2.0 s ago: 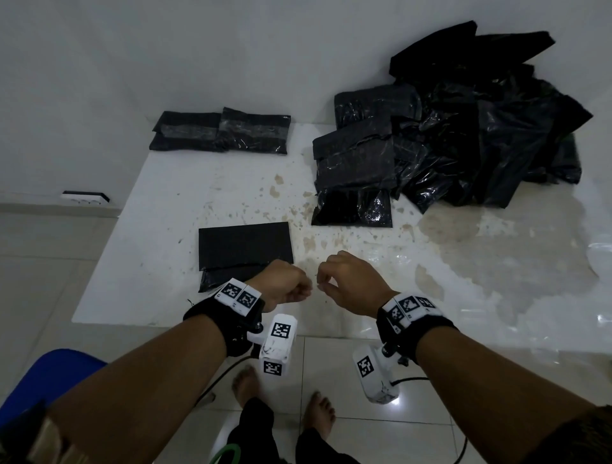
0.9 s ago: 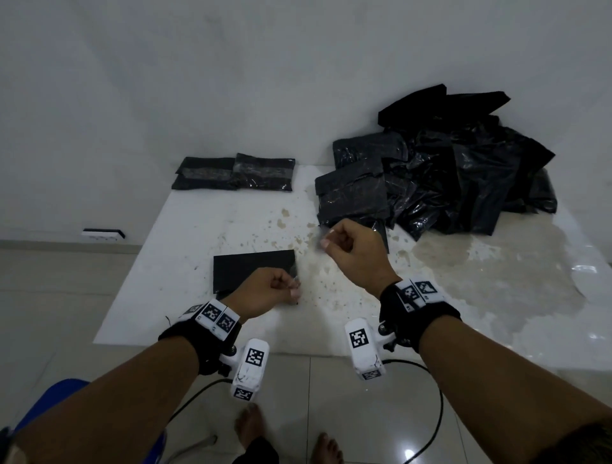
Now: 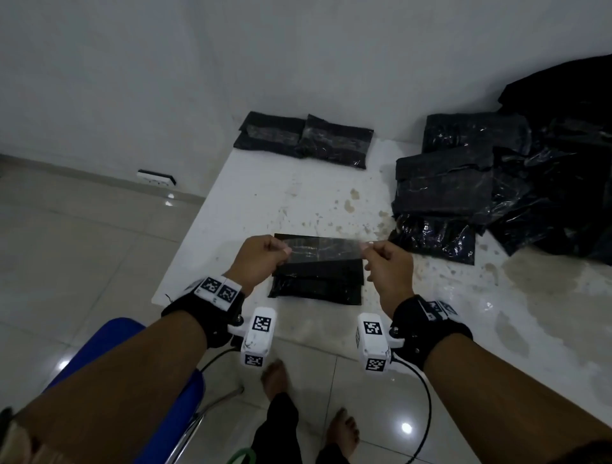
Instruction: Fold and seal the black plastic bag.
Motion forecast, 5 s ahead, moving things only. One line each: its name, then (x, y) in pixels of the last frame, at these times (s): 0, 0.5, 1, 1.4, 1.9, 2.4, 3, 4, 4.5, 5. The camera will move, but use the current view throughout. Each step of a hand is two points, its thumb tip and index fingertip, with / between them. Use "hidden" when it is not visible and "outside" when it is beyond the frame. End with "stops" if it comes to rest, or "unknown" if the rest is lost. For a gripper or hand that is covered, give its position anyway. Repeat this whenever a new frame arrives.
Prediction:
long clear tape strip: (325, 250) (317, 269) (317, 271) (316, 272) (315, 273) (315, 277) (317, 277) (317, 278) (319, 277) (321, 270)
left hand: (287, 249)/(286, 253) (285, 262)/(280, 265) (280, 268)/(274, 263) (280, 266)/(272, 259) (287, 270)/(274, 263) (287, 275)/(276, 267) (289, 275)/(272, 269) (269, 266)/(278, 277) (289, 262)/(281, 274) (286, 251)/(288, 262)
right hand: (364, 245)/(364, 253) (351, 272)/(352, 279) (351, 273)/(352, 276) (356, 269)/(357, 275) (343, 272)/(357, 278) (345, 276)/(358, 282) (352, 277)/(366, 291) (360, 280)/(371, 291) (356, 270)/(371, 289) (365, 265)/(373, 291)

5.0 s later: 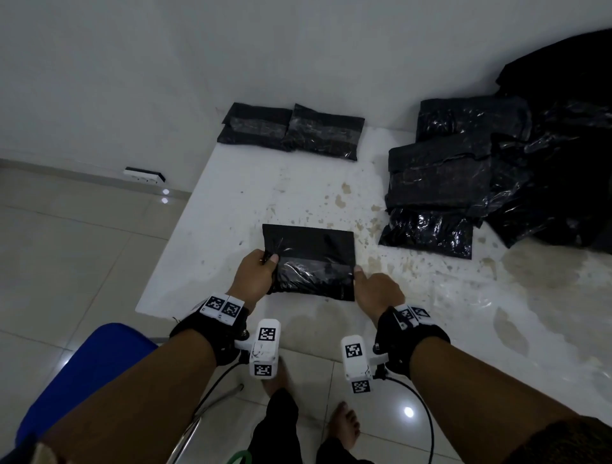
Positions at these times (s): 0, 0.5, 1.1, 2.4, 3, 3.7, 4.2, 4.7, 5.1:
flat folded black plastic bag: (310, 262) (327, 237) (281, 185) (240, 164) stops
long clear tape strip: (311, 271) (330, 246) (281, 193) (237, 170) stops
wrinkled glossy black plastic bag: (440, 173) (440, 173) (440, 173) (440, 173) (435, 173) (447, 150) (426, 141) (341, 146) (317, 147)
left hand: (273, 253)/(275, 264) (289, 243)/(299, 244) (224, 204)/(229, 213) (214, 179)/(213, 185) (344, 183)/(344, 189) (347, 181)/(347, 188) (346, 171)/(346, 181) (313, 110)/(322, 129) (271, 91)/(275, 110)
right hand: (357, 265)/(366, 291) (340, 258)/(334, 264) (281, 198)/(279, 203) (271, 176)/(270, 179) (461, 172)/(495, 177) (485, 153)/(488, 155) (469, 159)/(459, 169) (368, 183)/(356, 187) (323, 185)/(313, 192)

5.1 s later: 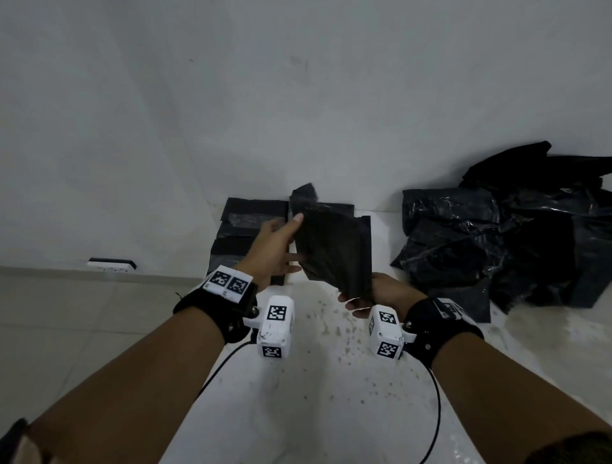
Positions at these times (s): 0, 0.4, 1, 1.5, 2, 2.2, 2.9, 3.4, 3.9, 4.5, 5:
wrinkled glossy black plastic bag: (333, 247) (339, 273) (394, 298) (392, 333) (385, 330) (376, 335) (318, 336) (346, 327) (371, 327) (403, 321) (413, 312)
left hand: (302, 214)/(295, 222) (318, 226)/(321, 237) (366, 257)/(364, 255) (355, 294)/(355, 291) (342, 282)/(342, 277) (328, 283)/(332, 280) (274, 288)/(280, 300) (311, 277)/(309, 280) (336, 273)/(334, 277) (367, 269)/(369, 272) (371, 267)/(371, 267)
right hand: (348, 286)/(341, 294) (376, 288)/(375, 292) (418, 282)/(410, 275) (405, 292)/(395, 287) (400, 292)/(391, 286) (392, 289)/(384, 283) (358, 292)/(347, 296) (391, 280)/(380, 283) (409, 295)/(402, 290) (438, 292)/(430, 289) (440, 282)/(432, 281)

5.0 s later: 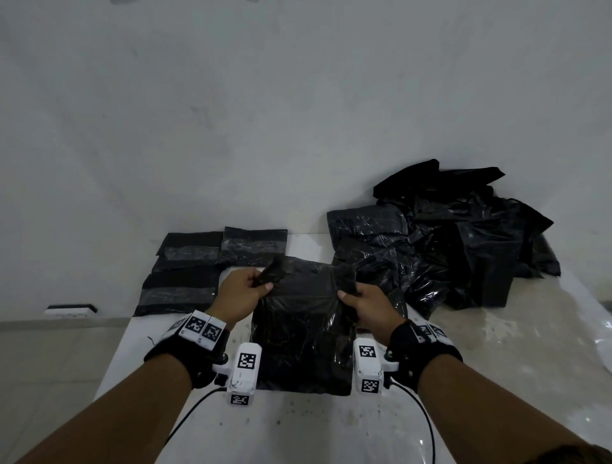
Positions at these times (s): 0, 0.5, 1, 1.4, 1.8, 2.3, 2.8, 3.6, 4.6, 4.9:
wrinkled glossy black plastic bag: (304, 324) (272, 380) (236, 420) (232, 408) (230, 408) (230, 420) (233, 421) (230, 419) (235, 417) (241, 415)
left hand: (270, 285)/(271, 285) (227, 343)/(227, 345) (186, 386)/(187, 386) (177, 371)/(188, 373) (197, 353)/(183, 379) (196, 383)/(188, 386) (198, 387)/(186, 397) (196, 393)/(182, 408) (212, 391)/(203, 383) (216, 386)/(209, 388)
right hand: (338, 293)/(332, 293) (301, 329)/(296, 329) (277, 361)/(269, 362) (282, 352)/(270, 353) (264, 355)/(268, 362) (268, 367)/(279, 374) (293, 375)/(291, 378) (265, 386)/(279, 397) (273, 396)/(288, 412) (280, 400)/(296, 417)

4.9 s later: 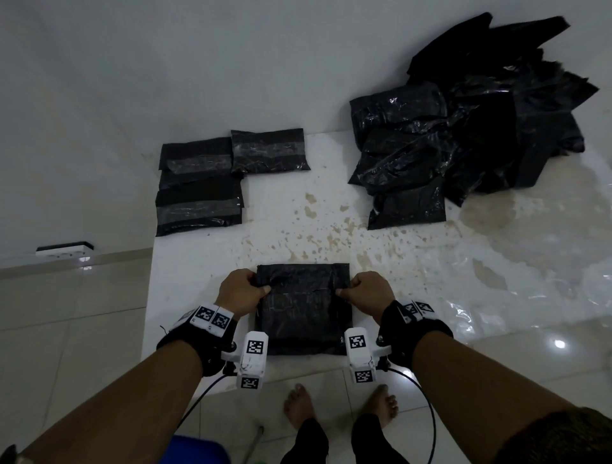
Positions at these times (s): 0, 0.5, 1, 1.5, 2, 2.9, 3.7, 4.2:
wrinkled glossy black plastic bag: (302, 308) (317, 300) (324, 300) stops
left hand: (270, 287)/(262, 291) (282, 284)/(274, 290) (286, 305)/(290, 279) (301, 313)/(298, 283) (304, 314)/(299, 285) (303, 314)/(300, 292) (315, 302)/(335, 277) (324, 310)/(342, 276)
right hand: (336, 291)/(358, 301) (415, 273)/(421, 285) (466, 309)/(473, 303) (431, 353)/(424, 311) (428, 321)/(422, 302) (435, 301)/(432, 304) (438, 301)/(434, 303) (445, 302)/(440, 305)

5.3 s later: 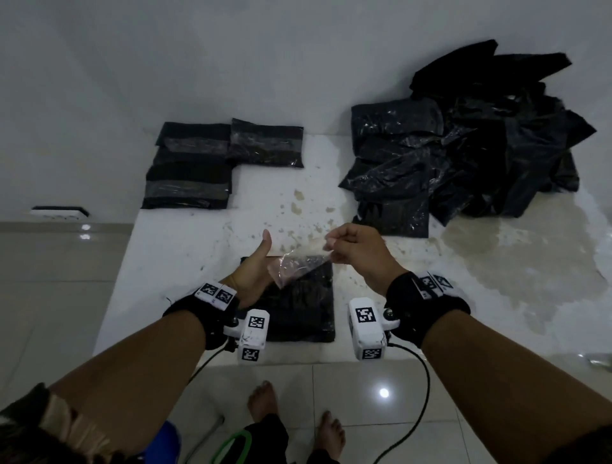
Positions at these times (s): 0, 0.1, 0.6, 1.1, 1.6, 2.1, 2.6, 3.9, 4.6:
short clear tape strip: (299, 263) (296, 264) (297, 262) (293, 264) (289, 268) (287, 276) (284, 276) (280, 280) (286, 278)
left hand: (266, 230)/(302, 246) (258, 228)/(297, 245) (288, 266)/(292, 273) (286, 264)/(292, 271) (269, 269)/(258, 287) (266, 275)/(254, 295) (263, 280)/(258, 285) (253, 281)/(239, 281) (256, 276)/(236, 274)
right hand: (331, 243)/(328, 243) (328, 245)/(327, 246) (329, 253)/(329, 254) (317, 259)/(321, 259) (314, 267)/(315, 266) (312, 270)/(310, 270) (307, 267)/(309, 270) (310, 272)/(322, 273) (316, 267)/(325, 285)

